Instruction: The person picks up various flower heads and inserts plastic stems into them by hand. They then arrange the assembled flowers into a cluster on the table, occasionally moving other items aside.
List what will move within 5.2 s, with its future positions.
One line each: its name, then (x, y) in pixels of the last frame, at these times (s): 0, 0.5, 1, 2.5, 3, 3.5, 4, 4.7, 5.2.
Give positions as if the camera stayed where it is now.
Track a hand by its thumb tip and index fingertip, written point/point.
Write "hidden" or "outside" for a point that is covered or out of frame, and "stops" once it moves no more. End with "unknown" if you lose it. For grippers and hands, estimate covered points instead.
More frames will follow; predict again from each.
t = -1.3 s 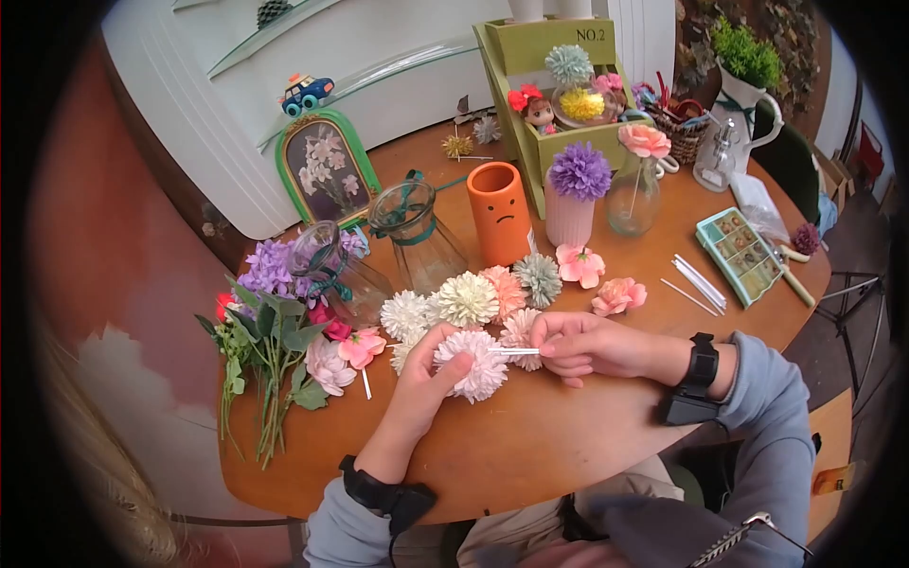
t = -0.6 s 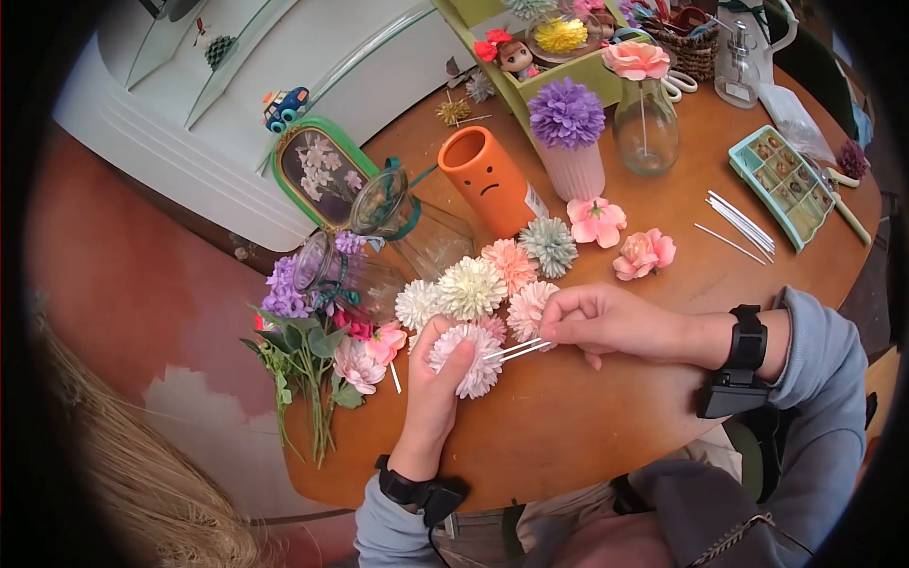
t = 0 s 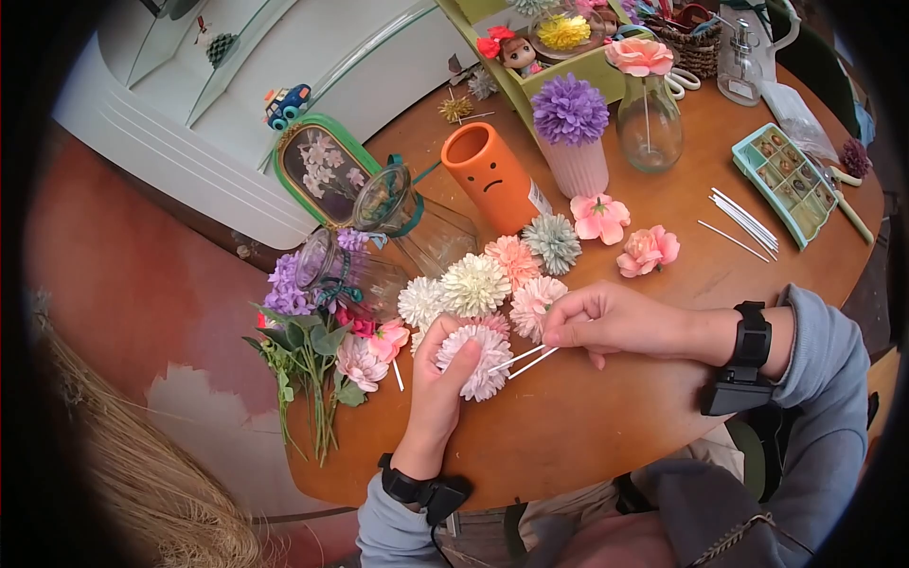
pale pink pompom flower head: (474, 362) (477, 363) (478, 362) (482, 365) (483, 365) (482, 365) (475, 363) (475, 326) (467, 328)
pair of white plastic stems: (527, 359) (530, 360) hidden (534, 361) (535, 361) (534, 361) (531, 332) (528, 334) (521, 339)
left hand: (476, 338)/(467, 345) (482, 340)/(474, 343) (483, 342)/(473, 344) (488, 344)/(480, 338) (488, 345)/(481, 344) (488, 345)/(480, 345) (468, 335)/(473, 338) (481, 355)/(462, 315) (470, 358)/(453, 321)

